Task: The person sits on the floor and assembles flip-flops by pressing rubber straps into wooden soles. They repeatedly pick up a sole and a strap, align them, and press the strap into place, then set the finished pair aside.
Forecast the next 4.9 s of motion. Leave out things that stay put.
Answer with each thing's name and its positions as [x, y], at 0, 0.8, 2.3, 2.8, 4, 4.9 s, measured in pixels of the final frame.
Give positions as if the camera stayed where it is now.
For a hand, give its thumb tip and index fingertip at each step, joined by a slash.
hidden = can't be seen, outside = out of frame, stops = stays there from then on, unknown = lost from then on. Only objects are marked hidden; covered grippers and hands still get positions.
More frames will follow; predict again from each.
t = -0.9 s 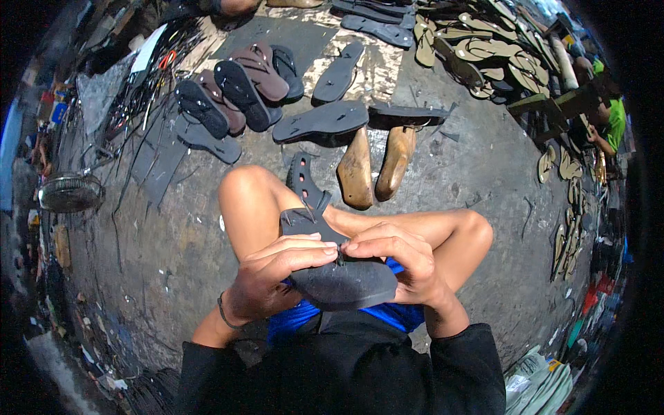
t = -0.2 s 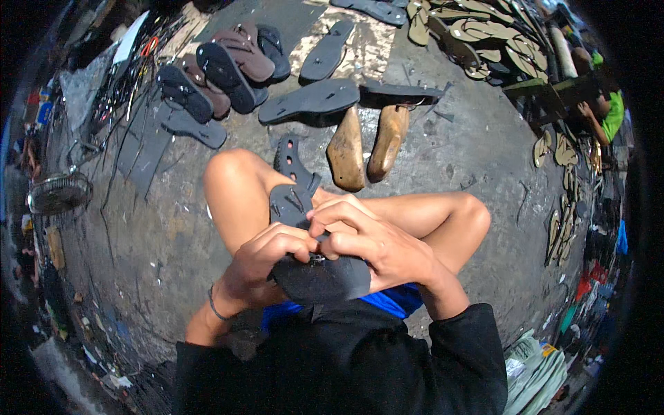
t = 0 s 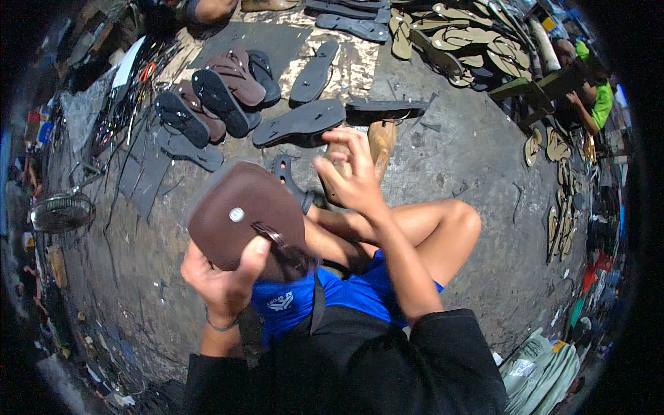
brown flip-flop with dark sole: [252, 223] [268, 207] [281, 198] [259, 221] [295, 193] [341, 246]
wooden shoe last: [334, 171] [353, 256] [325, 242] [284, 243] [288, 222] [309, 285]
left hand: [266, 243]/[242, 210] [258, 198]/[282, 181] [282, 250]/[283, 249] [232, 235]/[276, 206] [252, 234]/[299, 199] [278, 376]/[297, 262]
right hand: [313, 174]/[327, 139] [395, 284]/[370, 258] [357, 292]/[373, 251] [310, 293]/[321, 252] [317, 299]/[337, 199] [357, 314]/[324, 317]

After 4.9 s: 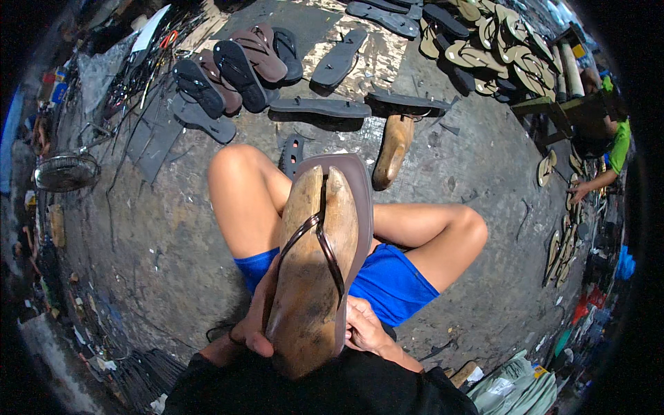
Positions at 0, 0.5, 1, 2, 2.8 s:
brown flip-flop with dark sole: [348, 233] [353, 211] [364, 264] [273, 138] [205, 74]
wooden shoe last: [311, 268] [375, 254] [388, 290] [362, 234] [345, 152]
left hand: [265, 359]/[301, 243] [347, 257]/[327, 217] [333, 300]/[343, 309] [228, 103]/[283, 104] [312, 123]/[312, 112]
right hand: [354, 305]/[320, 303] [390, 296]/[363, 218] [418, 330]/[390, 274] [375, 253]/[378, 228] [356, 87]/[370, 107]

